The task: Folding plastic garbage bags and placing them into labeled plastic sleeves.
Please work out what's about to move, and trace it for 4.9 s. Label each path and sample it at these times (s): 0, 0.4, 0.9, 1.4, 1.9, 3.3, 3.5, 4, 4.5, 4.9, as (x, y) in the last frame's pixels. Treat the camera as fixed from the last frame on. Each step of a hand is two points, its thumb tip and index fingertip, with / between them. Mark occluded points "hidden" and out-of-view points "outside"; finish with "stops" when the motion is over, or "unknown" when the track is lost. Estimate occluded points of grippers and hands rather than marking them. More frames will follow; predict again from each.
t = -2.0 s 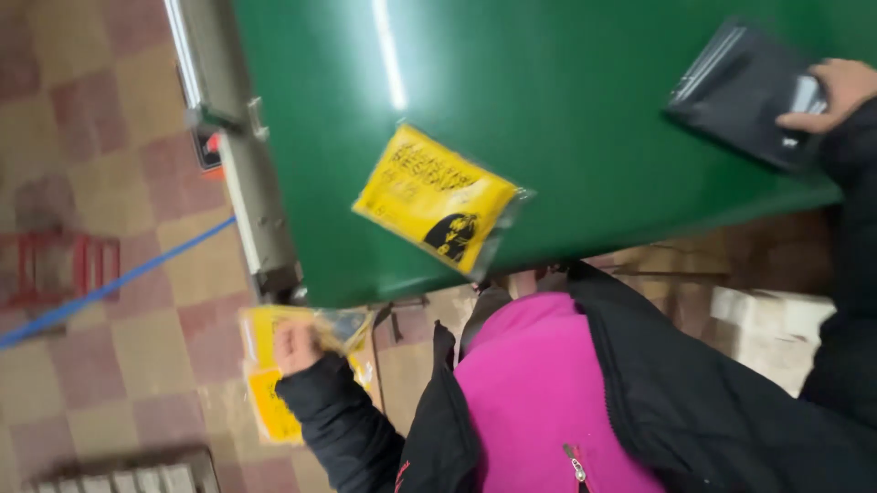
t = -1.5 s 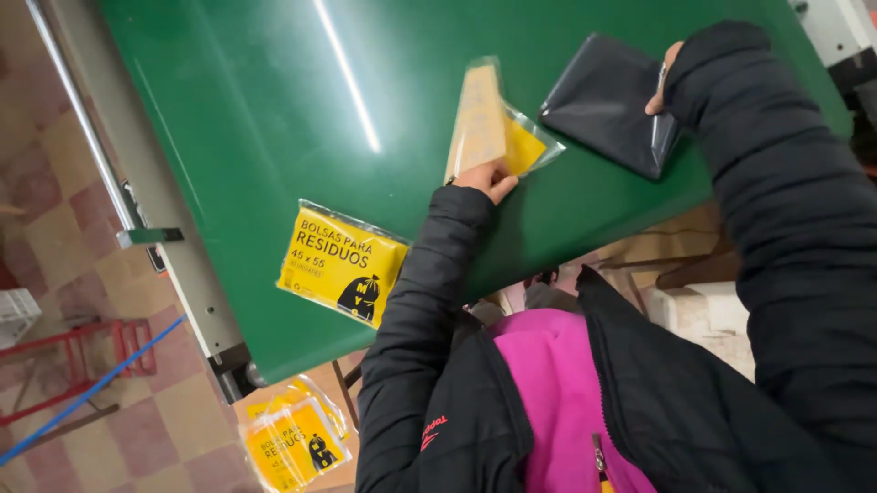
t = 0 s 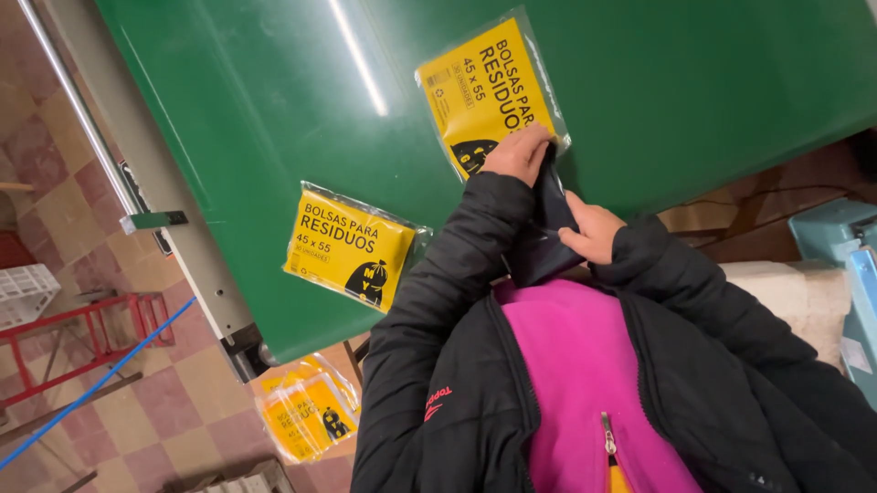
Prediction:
yellow labeled plastic sleeve: (351, 249) (351, 249) (351, 249) (351, 249) hidden (703, 449) (722, 417) (794, 415) (790, 418) (834, 435)
yellow labeled plastic sleeve: (486, 99) (477, 104) (525, 180) (339, 218) (341, 240) (704, 410) (719, 383) (757, 393) (731, 337) (769, 329)
bundle of black garbage bags: (544, 219) (530, 210) (555, 251) hidden hidden hidden hidden hidden hidden hidden
worn whitish cardboard pad: (792, 301) (792, 301) (792, 301) (792, 301) (792, 301) (792, 301) (780, 391) (795, 334) stops
left hand: (541, 145)/(541, 133) (466, 192)/(452, 195) (497, 264)/(493, 256) (299, 313)/(284, 299) (338, 257)/(314, 239) (677, 435)/(697, 418) (712, 420)/(718, 399) (787, 391)/(795, 376) (791, 293)/(779, 290) (861, 284)/(838, 274)
right hand: (562, 231)/(565, 192) (562, 152)/(565, 147) (608, 218)/(613, 218) (379, 168)/(387, 182) (407, 223)/(415, 217) outside (694, 455)/(756, 436) (844, 453)/(830, 422) (853, 442)/(847, 433) outside

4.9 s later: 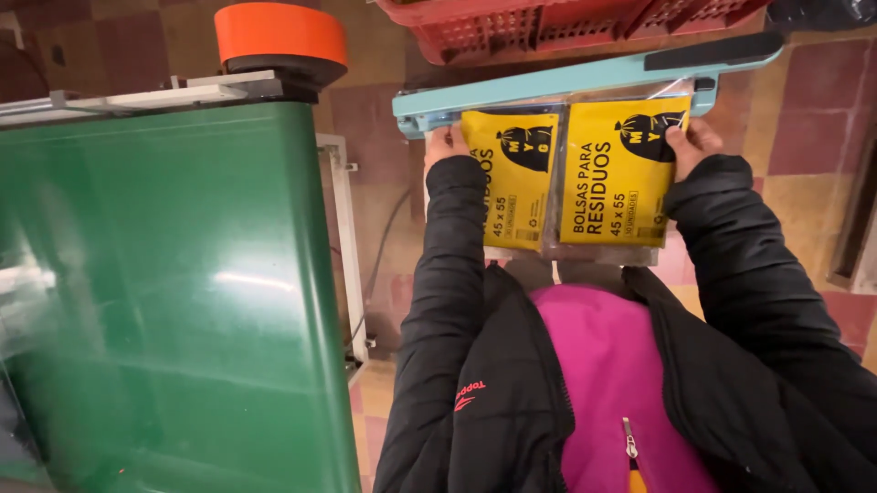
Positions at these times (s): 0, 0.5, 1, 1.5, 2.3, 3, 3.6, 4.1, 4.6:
yellow labeled plastic sleeve: (619, 173) (604, 168) (624, 152) (625, 171) (612, 166) (612, 166) (612, 166) (612, 166) (632, 160)
yellow labeled plastic sleeve: (507, 178) (497, 171) (503, 167) (502, 171) (498, 165) (500, 167) (500, 167) (516, 161) (529, 158)
light blue heat sealer: (569, 88) (569, 88) (569, 88) (549, 83) (534, 88) (531, 88) (532, 87) (540, 81) (560, 88)
left hand: (458, 125)/(455, 129) (451, 121)/(445, 126) (492, 132)/(471, 124) (625, 179)/(615, 124) (577, 256)/(549, 203) (568, 258)/(548, 224) (555, 253)/(546, 228) (507, 185)/(458, 173) (503, 161)/(468, 160)
right hand: (669, 127)/(664, 121) (651, 123)/(666, 110) (687, 97)/(702, 91) (603, 71)/(627, 52) (608, 74)/(633, 52) (605, 74)/(628, 49) (603, 72)/(625, 50) (609, 66)/(629, 48) (660, 143)/(665, 134)

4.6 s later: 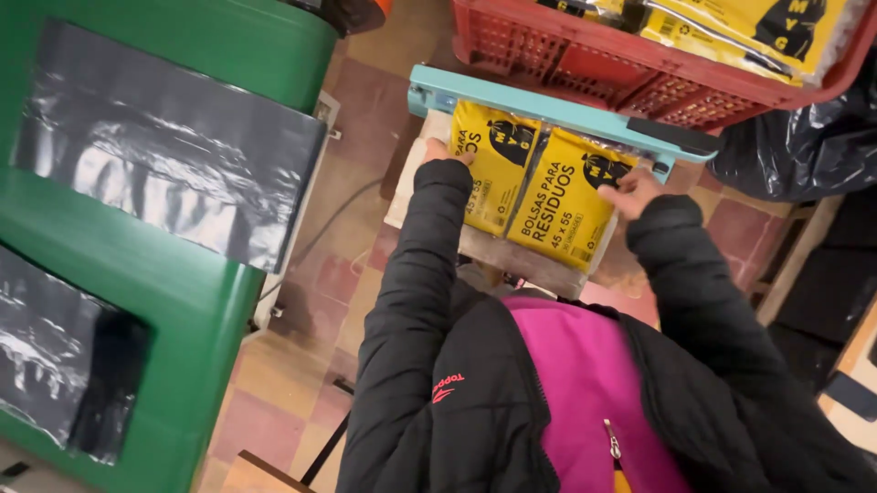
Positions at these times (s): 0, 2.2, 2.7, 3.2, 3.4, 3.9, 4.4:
yellow labeled plastic sleeve: (573, 197) outside outside hidden hidden hidden hidden
yellow labeled plastic sleeve: (493, 167) outside outside hidden hidden hidden hidden
worn whitish cardboard pad: (493, 249) (493, 249) (493, 249) (493, 249) (493, 249) (493, 249) (361, 186)
bundle of black garbage bags: (171, 144) (171, 144) (171, 144) (188, 159) (191, 158) (170, 150) (176, 146)
left hand: (471, 156)/(442, 144) outside outside (316, 196)/(288, 160) (241, 250)/(231, 231) (205, 255)/(191, 231) (160, 209)/(166, 214)

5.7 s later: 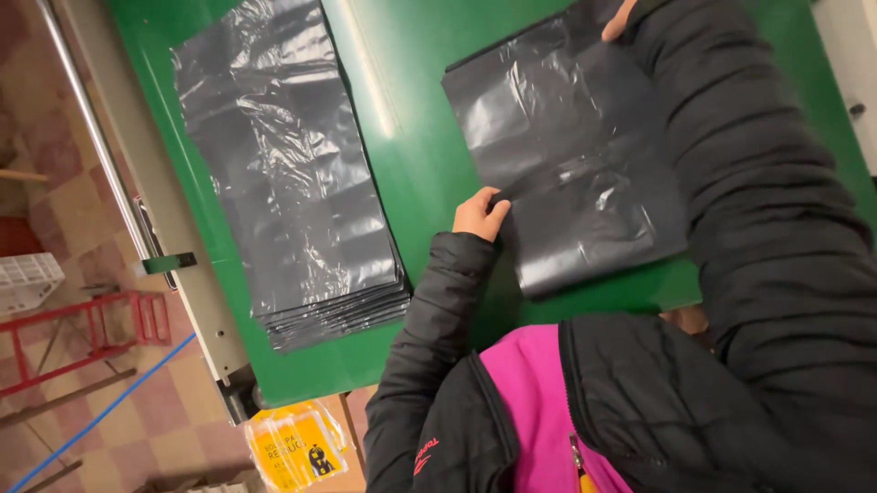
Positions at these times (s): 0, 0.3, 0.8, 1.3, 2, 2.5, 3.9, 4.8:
bundle of black garbage bags: (569, 157) (581, 151) (607, 201) (613, 201) (637, 206) (600, 191) stops
bundle of black garbage bags: (290, 171) (290, 171) (290, 171) (290, 171) (290, 171) (317, 200) (359, 205) (368, 221)
left hand: (508, 203)/(500, 193) (506, 185)/(488, 182) (482, 180)/(483, 177) (487, 188)/(478, 183) (567, 203)/(570, 210) (307, 235)/(263, 218) (266, 277)/(262, 267) (275, 222)/(277, 222)
right hand: (581, 25)/(597, 0) (625, 52)/(629, 21) (744, 250)/(733, 246) (581, 292)/(589, 233) (673, 244)/(669, 245) (445, 258)/(445, 244) (433, 201)/(434, 209) (335, 205)/(312, 194)

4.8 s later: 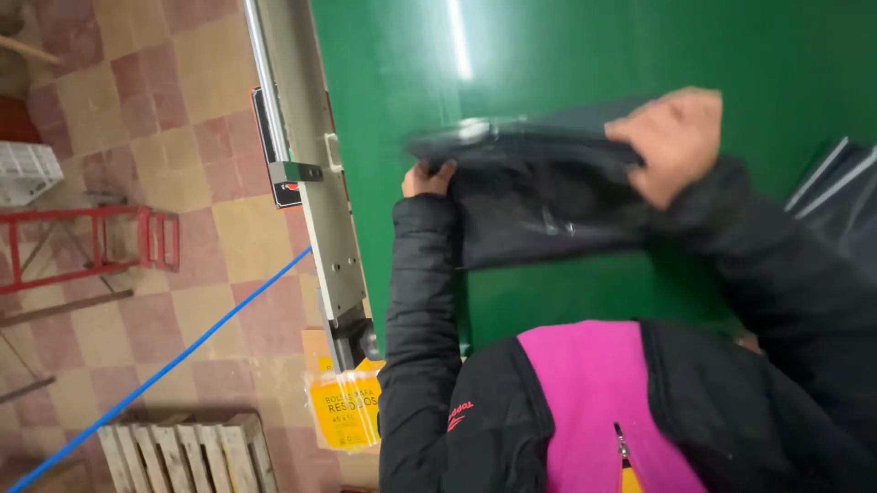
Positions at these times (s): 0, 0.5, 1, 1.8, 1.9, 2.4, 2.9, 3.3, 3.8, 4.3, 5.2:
bundle of black garbage bags: (548, 185) (546, 226) (540, 235) (607, 227) (614, 232) (549, 272) (563, 285) (592, 272) (673, 296) (588, 318) (557, 352)
yellow labeled plastic sleeve: (348, 408) (348, 408) (348, 408) (348, 408) (348, 408) (348, 408) (363, 401) (339, 400) (507, 205) (486, 215) (476, 219)
left hand: (447, 164)/(442, 165) (508, 194)/(494, 158) (504, 288)/(487, 226) (550, 207)/(529, 207) (560, 207)/(531, 194) (444, 366)/(442, 358) (397, 401)/(392, 400) (368, 393)/(368, 387) (546, 256)/(529, 245) (552, 261)/(537, 233) (548, 269)/(550, 261)
right hand: (624, 156)/(609, 137) (575, 264)/(590, 230) (578, 205)/(614, 148) (645, 247)/(628, 247) (671, 248)/(668, 243) (577, 225)/(566, 209) (576, 268)/(566, 249) (627, 269)/(627, 239) (709, 294)/(689, 275) (611, 307)/(607, 274) (558, 296)/(550, 281)

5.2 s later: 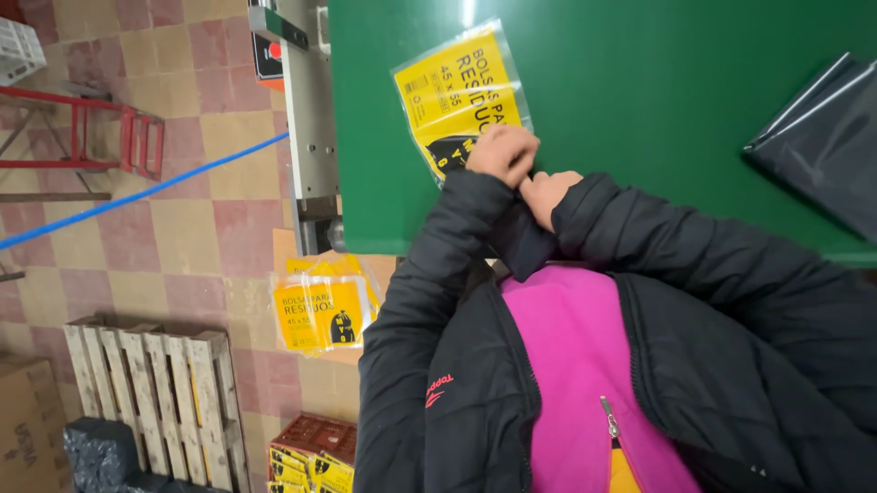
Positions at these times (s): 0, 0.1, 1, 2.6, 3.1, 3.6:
bundle of black garbage bags: (521, 236) (524, 229) (505, 219) (311, 318) hidden hidden
yellow labeled plastic sleeve: (463, 107) (457, 108) (452, 130) (448, 202) (509, 141) (509, 141)
left hand: (526, 153)/(529, 143) (523, 165)/(526, 153) (449, 228)/(443, 230) (284, 348)/(271, 351) (369, 324)/(361, 321) (351, 306)/(349, 302)
right hand: (533, 193)/(528, 179) (535, 192)/(528, 169) (535, 175)/(528, 171) unknown

